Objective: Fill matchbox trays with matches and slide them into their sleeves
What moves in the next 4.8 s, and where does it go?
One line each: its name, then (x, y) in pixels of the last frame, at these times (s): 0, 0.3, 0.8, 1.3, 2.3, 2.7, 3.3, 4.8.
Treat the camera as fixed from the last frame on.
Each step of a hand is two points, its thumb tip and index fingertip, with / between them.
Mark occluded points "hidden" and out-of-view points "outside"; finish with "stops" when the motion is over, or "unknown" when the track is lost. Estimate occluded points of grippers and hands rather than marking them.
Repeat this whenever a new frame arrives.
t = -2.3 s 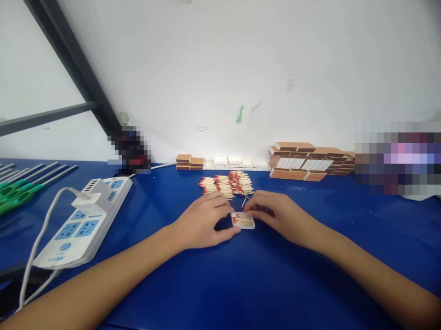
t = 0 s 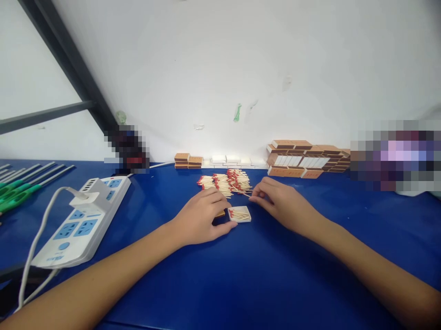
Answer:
red-tipped match: (243, 193) (239, 213) hidden hidden hidden hidden hidden hidden
red-tipped match: hidden hidden hidden hidden (248, 203) (248, 204) (240, 215) hidden
right hand: (251, 198)/(254, 201) (247, 210)/(247, 212) (244, 196)/(247, 197) (252, 206)/(254, 210) (252, 201)/(257, 207) (253, 203)/(257, 208) (244, 215)/(247, 219) (252, 195)/(255, 199)

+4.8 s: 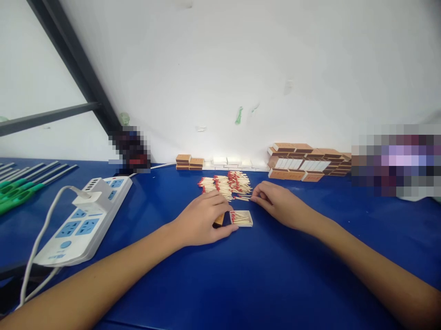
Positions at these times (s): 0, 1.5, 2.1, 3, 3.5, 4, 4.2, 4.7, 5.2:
red-tipped match: (243, 197) (239, 212) hidden hidden hidden hidden hidden hidden hidden
red-tipped match: hidden hidden hidden hidden (243, 189) (248, 194) (246, 201) (240, 213) (240, 212)
right hand: (253, 196)/(255, 201) (246, 210)/(249, 215) (251, 196)/(255, 201) (250, 192)/(250, 188) (248, 191)/(250, 191) (257, 196)/(259, 197) (253, 202)/(255, 205) (245, 214)/(245, 216) (245, 211)/(245, 214)

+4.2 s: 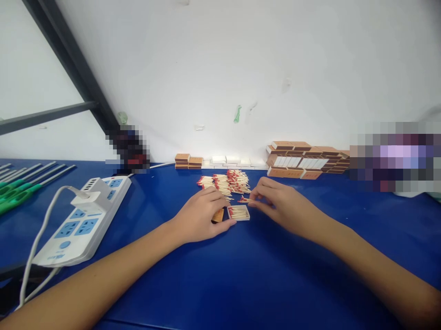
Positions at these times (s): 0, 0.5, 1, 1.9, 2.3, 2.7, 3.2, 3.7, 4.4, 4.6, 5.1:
red-tipped match: (245, 200) (239, 211) (240, 211) hidden hidden hidden hidden hidden hidden hidden hidden
right hand: (252, 200)/(255, 204) (244, 213)/(244, 215) (245, 210)/(245, 213) (244, 212)/(246, 217) (249, 211)/(248, 217) (249, 213)/(245, 215) (246, 212)/(242, 214) (243, 216)/(239, 220) (248, 207)/(245, 211) (249, 205)/(246, 209) (246, 210)/(247, 213)

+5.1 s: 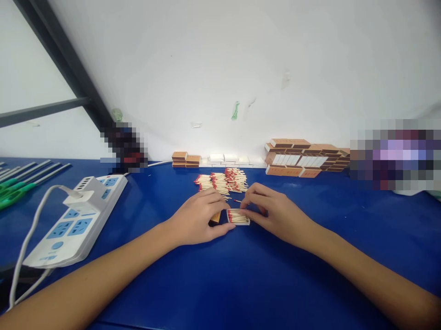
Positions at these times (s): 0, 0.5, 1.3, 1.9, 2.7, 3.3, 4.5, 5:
right hand: (243, 209)/(243, 212) (238, 213)/(242, 210) (238, 213)/(238, 212) (253, 194)/(252, 195) (245, 202)/(249, 206) (249, 194)/(251, 198) (257, 190)/(258, 192) (259, 187)/(259, 192)

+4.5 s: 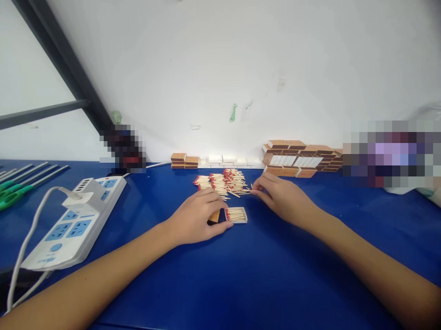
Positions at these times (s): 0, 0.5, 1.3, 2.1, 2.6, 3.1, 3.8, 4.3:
red-tipped match: (246, 191) (247, 189) (235, 211) hidden hidden hidden hidden hidden
red-tipped match: hidden hidden hidden (249, 190) (256, 189) (251, 194) (249, 199) (235, 212)
right hand: (255, 190)/(256, 192) (256, 187)/(257, 192) (243, 210)/(243, 215) (255, 189)/(256, 191) (259, 182)/(252, 184) (255, 188)/(252, 191) (253, 193)/(255, 198) (242, 208)/(244, 213)

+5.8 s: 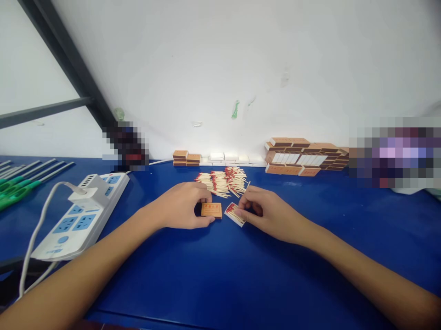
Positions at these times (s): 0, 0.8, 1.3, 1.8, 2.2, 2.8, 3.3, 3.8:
white matchbox tray: (236, 214) (238, 212) (239, 211) (243, 209) (242, 203) (245, 194) stops
orange-brown matchbox sleeve: (212, 211) (215, 209) (217, 208) (219, 206) (222, 202) (223, 196) stops
left hand: (214, 219)/(208, 210) (218, 218)/(211, 210) (220, 219)/(220, 205) (223, 218)/(226, 204) (222, 216)/(228, 193) (219, 210)/(223, 186) (219, 209)/(222, 185) (220, 210)/(226, 184)
right hand: (237, 210)/(244, 216) (235, 215)/(239, 207) (245, 219)/(243, 209) (248, 218)/(238, 206) (245, 208)/(241, 199) (246, 198)/(242, 187) stops

